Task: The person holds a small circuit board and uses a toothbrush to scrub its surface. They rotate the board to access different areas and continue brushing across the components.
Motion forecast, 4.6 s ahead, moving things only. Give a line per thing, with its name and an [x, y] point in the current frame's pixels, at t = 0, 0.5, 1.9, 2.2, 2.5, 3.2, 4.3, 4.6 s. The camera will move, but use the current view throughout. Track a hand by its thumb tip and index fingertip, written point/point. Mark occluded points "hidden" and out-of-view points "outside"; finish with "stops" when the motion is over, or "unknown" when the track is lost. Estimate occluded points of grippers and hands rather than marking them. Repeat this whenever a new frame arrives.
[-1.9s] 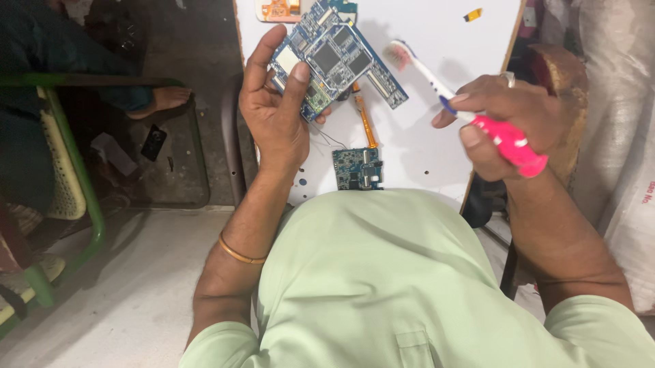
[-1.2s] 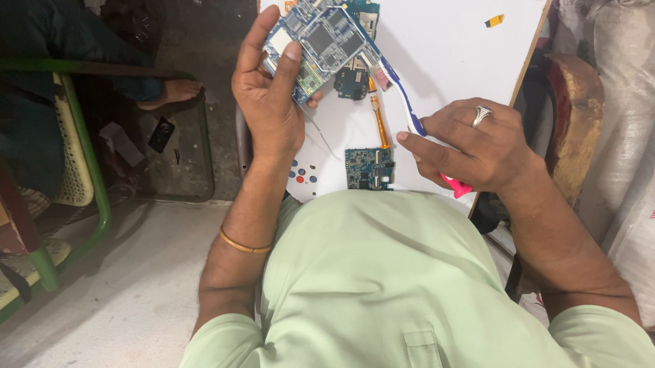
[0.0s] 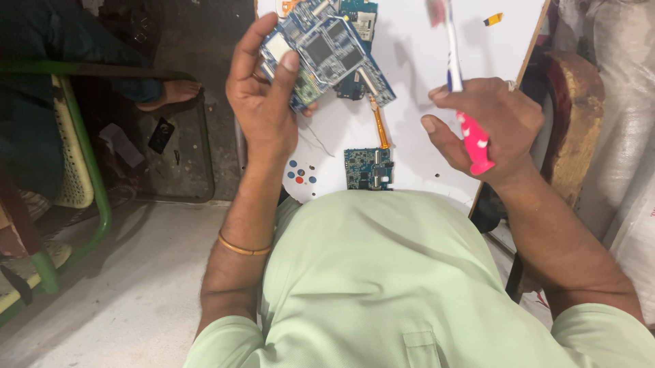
large blue circuit board: [321, 51] [371, 76] [331, 45] [330, 44] [321, 36] [308, 32] [325, 41] [318, 37]
pink and blue toothbrush: [456, 86] [454, 88] [423, 111] [412, 113] [409, 117] [417, 120] [403, 113] [408, 124]
left hand: [292, 61]/[273, 22] [344, 83]/[321, 51] [330, 81]/[296, 39] [330, 80]/[296, 35] [324, 74]/[289, 37] [316, 68]/[280, 34] [328, 78]/[298, 40] [323, 74]/[290, 37]
right hand: [425, 112]/[438, 92] [423, 109]/[443, 95] [412, 127]/[411, 112] [410, 125]/[397, 116] [401, 137]/[394, 120] [398, 138]/[389, 123] [391, 132]/[386, 117] [401, 139]/[391, 126]

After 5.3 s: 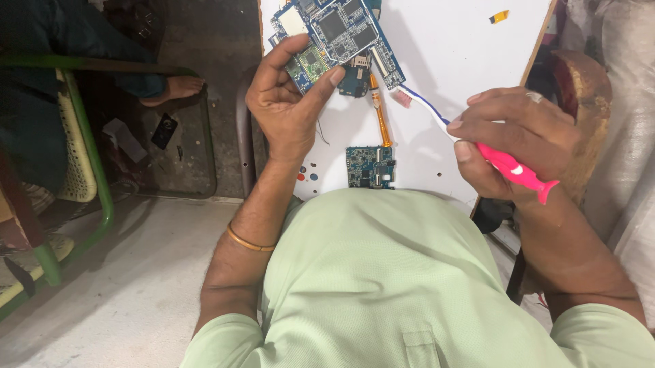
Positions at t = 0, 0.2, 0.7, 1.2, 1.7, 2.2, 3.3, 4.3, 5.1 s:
large blue circuit board: [333, 35] [335, 39] [399, 73] [402, 69] [357, 50] [334, 42] [314, 39] [360, 75] [368, 75]
pink and blue toothbrush: [469, 140] [532, 127] [483, 136] [481, 135] [539, 127] [513, 85] [427, 126] [386, 145] [400, 121]
left hand: [335, 75]/[306, 39] [337, 80]/[312, 56] [391, 120]/[374, 95] [391, 118]/[372, 72] [337, 82]/[306, 28] [310, 63]/[282, 20] [284, 51]/[259, 12] [330, 77]/[315, 31] [340, 83]/[327, 38]
right hand: [457, 133]/[458, 124] [513, 112]/[503, 111] [425, 121]/[466, 93] [441, 108]/[469, 82] [502, 119]/[492, 94] [521, 107]/[510, 76] [415, 155]/[418, 132] [392, 163]/[383, 151] [404, 148]/[401, 135]

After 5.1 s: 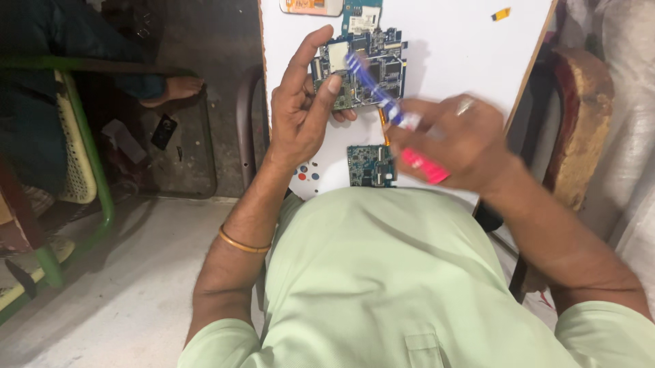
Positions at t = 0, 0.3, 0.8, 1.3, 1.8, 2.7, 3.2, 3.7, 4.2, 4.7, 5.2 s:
large blue circuit board: [364, 70] [348, 53] [380, 49] [378, 52] [348, 18] [366, 53] [371, 52] [354, 38] [355, 41] [364, 65] [389, 78]
pink and blue toothbrush: [397, 117] [376, 135] [399, 112] [384, 114] [395, 104] [400, 104] [380, 121] [379, 127] [384, 131] [542, 51] [468, 94]
left hand: [336, 78]/[322, 32] [314, 65]/[298, 20] [347, 88]/[322, 25] [344, 87]/[319, 20] [322, 65]/[279, 8] [339, 79]/[310, 18] [341, 79]/[315, 18] [327, 69]/[293, 10] [324, 66]/[294, 7] [331, 82]/[311, 20] [367, 118]/[342, 36]
right hand: [402, 144]/[398, 131] [380, 163]/[374, 155] [396, 141]/[395, 130] [387, 137]/[381, 131] [399, 127]/[392, 118] [392, 116]/[390, 116] [383, 138]/[375, 127] [390, 144]/[385, 134] [387, 147]/[386, 143] [497, 62]/[501, 59] [432, 100]/[457, 93]

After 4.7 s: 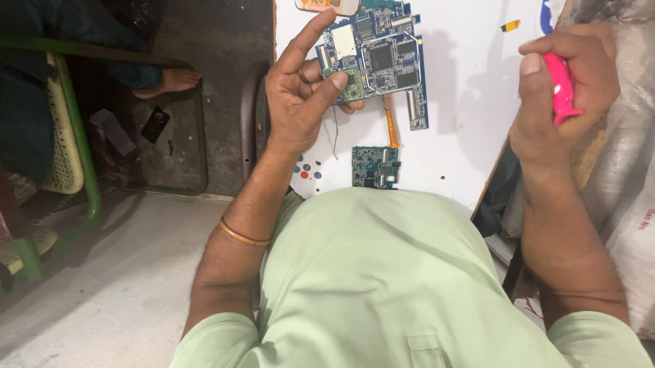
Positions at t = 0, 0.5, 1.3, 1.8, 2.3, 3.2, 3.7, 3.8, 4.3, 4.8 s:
large blue circuit board: [377, 61] [401, 76] [401, 69] [393, 51] [398, 57] [389, 60] [370, 41] [368, 38] [369, 41] [376, 39]
pink and blue toothbrush: [553, 57] [477, 96] [504, 83] [398, 143] [398, 128] [428, 80] [435, 80] [401, 114] [426, 86] [398, 113]
left hand: [343, 76]/[327, 12] [377, 115]/[358, 30] [389, 111]/[355, 32] [385, 95]/[340, 18] [385, 104]/[348, 25] [383, 103]/[344, 28] [372, 86]/[317, 22] [370, 84]/[313, 20] [370, 85]/[315, 27] [376, 87]/[321, 25]
right hand: [508, 65]/[511, 63] [441, 100]/[465, 95] [492, 131]/[482, 79] [404, 157]/[395, 144] [394, 140]/[390, 132] [432, 107]/[417, 92] [430, 110]/[415, 88] [411, 122]/[400, 114] [414, 109]/[402, 99] [401, 126]/[394, 119]

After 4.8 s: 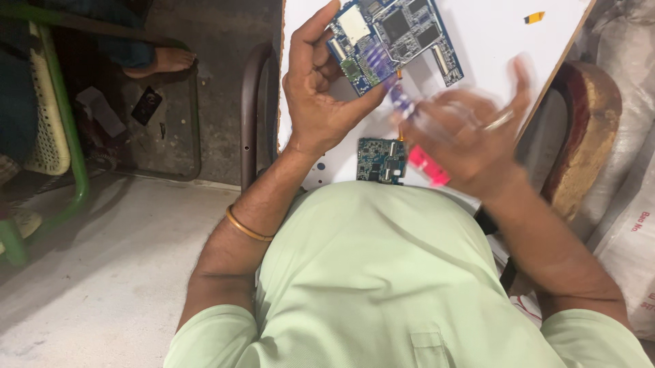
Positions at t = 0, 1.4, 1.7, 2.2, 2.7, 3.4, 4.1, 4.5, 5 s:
large blue circuit board: [391, 33] [377, 24] [399, 58] [399, 57] [370, 32] [436, 72] [444, 53] [440, 50] [458, 35]
pink and blue toothbrush: [407, 110] [422, 114] [434, 91] [449, 85] [459, 93] [507, 80] [510, 65] [507, 62] [525, 59]
left hand: [387, 83]/[335, 15] [380, 75]/[323, 7] [393, 103]/[358, 20] [392, 102]/[356, 22] [377, 80]/[316, 3] [410, 122]/[401, 21] [386, 81]/[382, 21] [377, 73]/[380, 22] [381, 79]/[380, 27]
right hand: [409, 124]/[403, 116] [414, 136]/[412, 128] [439, 119]/[420, 101] [450, 112]/[434, 96] [456, 118]/[446, 97] [473, 104]/[500, 96] [479, 92]/[502, 91] [475, 85]/[499, 81] [485, 78]/[519, 73]

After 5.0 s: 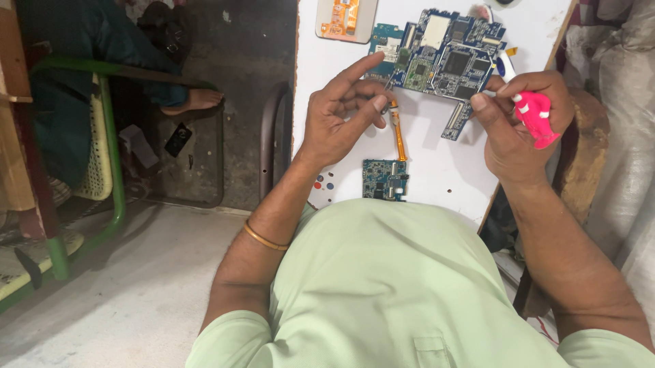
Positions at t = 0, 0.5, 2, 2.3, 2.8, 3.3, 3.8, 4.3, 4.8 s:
large blue circuit board: [448, 61] [450, 62] [445, 67] [442, 69] [450, 67] [450, 69] [442, 80] [445, 70] [463, 56]
pink and blue toothbrush: [511, 80] [510, 84] [505, 84] [503, 85] [508, 82] [509, 82] [504, 88] [506, 88] [528, 81]
left hand: [381, 101]/[377, 57] [387, 100]/[388, 95] [373, 90]/[375, 84] [391, 103]/[388, 99] [377, 94]/[376, 92] [366, 88]/[380, 89] [386, 107]/[387, 110] [393, 115]/[391, 115] [389, 118]/[385, 121]
right hand: [476, 98]/[507, 93] [470, 104]/[502, 96] [470, 107]/[502, 99] [467, 108]/[497, 101] [470, 105]/[503, 97] [472, 107]/[504, 100] [468, 113]/[503, 105] [469, 105]/[508, 101] [486, 100]/[527, 91]

